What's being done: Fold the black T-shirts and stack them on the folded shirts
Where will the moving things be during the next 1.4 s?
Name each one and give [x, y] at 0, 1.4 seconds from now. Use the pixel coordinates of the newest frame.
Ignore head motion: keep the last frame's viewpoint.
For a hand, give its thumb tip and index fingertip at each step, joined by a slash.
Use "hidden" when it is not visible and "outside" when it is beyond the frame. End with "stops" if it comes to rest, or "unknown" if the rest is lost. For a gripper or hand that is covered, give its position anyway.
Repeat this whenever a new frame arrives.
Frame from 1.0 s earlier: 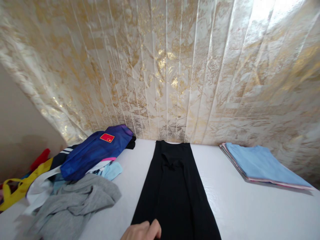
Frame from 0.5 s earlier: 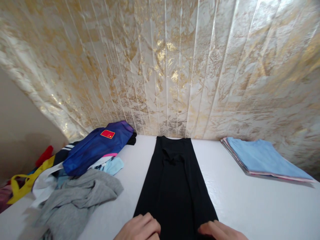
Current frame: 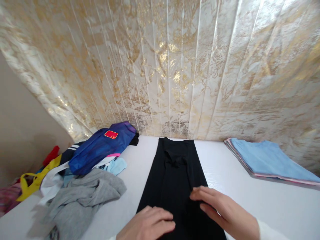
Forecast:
left hand: outside/[178, 219] outside
right hand: [198, 208]/[189, 202] [183, 169]/[182, 158]

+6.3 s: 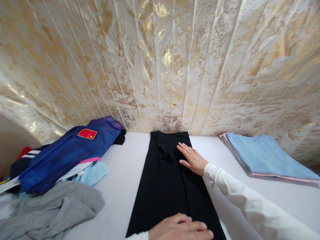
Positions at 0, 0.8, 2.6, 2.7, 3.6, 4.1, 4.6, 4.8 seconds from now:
left hand: outside [150, 165]/[149, 170] outside/[155, 226] outside/[153, 231] unknown
right hand: [180, 160]/[176, 147] [199, 180]/[191, 169] [201, 231]/[184, 210] [204, 236]/[189, 208] unknown

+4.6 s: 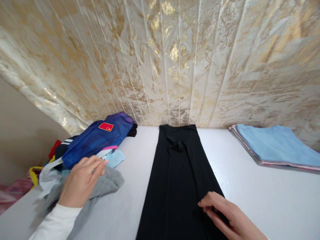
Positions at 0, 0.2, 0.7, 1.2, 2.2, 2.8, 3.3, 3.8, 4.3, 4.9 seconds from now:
black T-shirt: [180, 176] [180, 176] [181, 168] [183, 163] stops
left hand: [113, 164]/[110, 173] [136, 180]/[141, 169] [174, 153]/[172, 142] [176, 141]/[173, 134] [173, 199]/[177, 199] [178, 195]/[182, 195] [156, 163]/[155, 168] [186, 206]/[186, 203] [123, 151]/[121, 158] [201, 208]/[205, 203]
right hand: [208, 209]/[200, 208] [208, 197]/[198, 182] [187, 155]/[187, 144] [190, 145]/[188, 137] [208, 205]/[205, 201] [211, 197]/[204, 197] [212, 198]/[203, 198] [212, 197]/[205, 198] [215, 195]/[206, 195] [233, 195]/[235, 204]

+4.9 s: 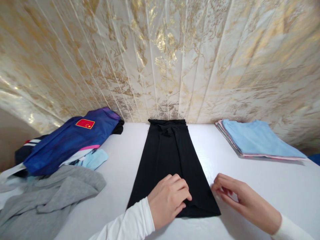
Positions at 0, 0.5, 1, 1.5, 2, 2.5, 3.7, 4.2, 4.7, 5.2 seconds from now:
left hand: [186, 207]/[190, 201] [189, 205]/[190, 202] [181, 211]/[192, 206] [191, 213]/[198, 193] [189, 204]/[199, 198] [202, 228]/[211, 203] [197, 223]/[211, 217] [140, 237]/[149, 206] [143, 239]/[152, 215] [143, 236]/[153, 215]
right hand: [217, 191]/[219, 200] [220, 208]/[217, 212] [208, 190]/[196, 178] [195, 163]/[185, 157] [170, 143]/[170, 132] [181, 152]/[177, 141] [173, 146]/[175, 135] [153, 173]/[146, 158] [151, 162]/[147, 148] [154, 171]/[150, 153]

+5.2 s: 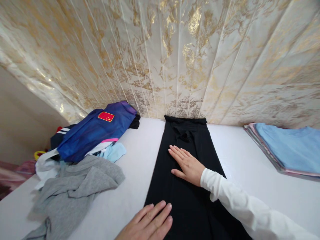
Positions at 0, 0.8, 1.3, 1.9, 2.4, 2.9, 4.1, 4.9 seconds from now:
left hand: [163, 239]/[173, 220] [159, 205]/[173, 190] [170, 216]/[169, 213] [161, 199]/[173, 185] [149, 197]/[163, 185] outside/[173, 217] [169, 193]/[169, 200] [173, 227]/[177, 197]
right hand: [172, 172]/[168, 152] [181, 176]/[167, 160] [186, 178]/[173, 180] [191, 189]/[171, 200] outside [239, 239]/[221, 229] [227, 216]/[214, 201] [217, 235]/[207, 197]

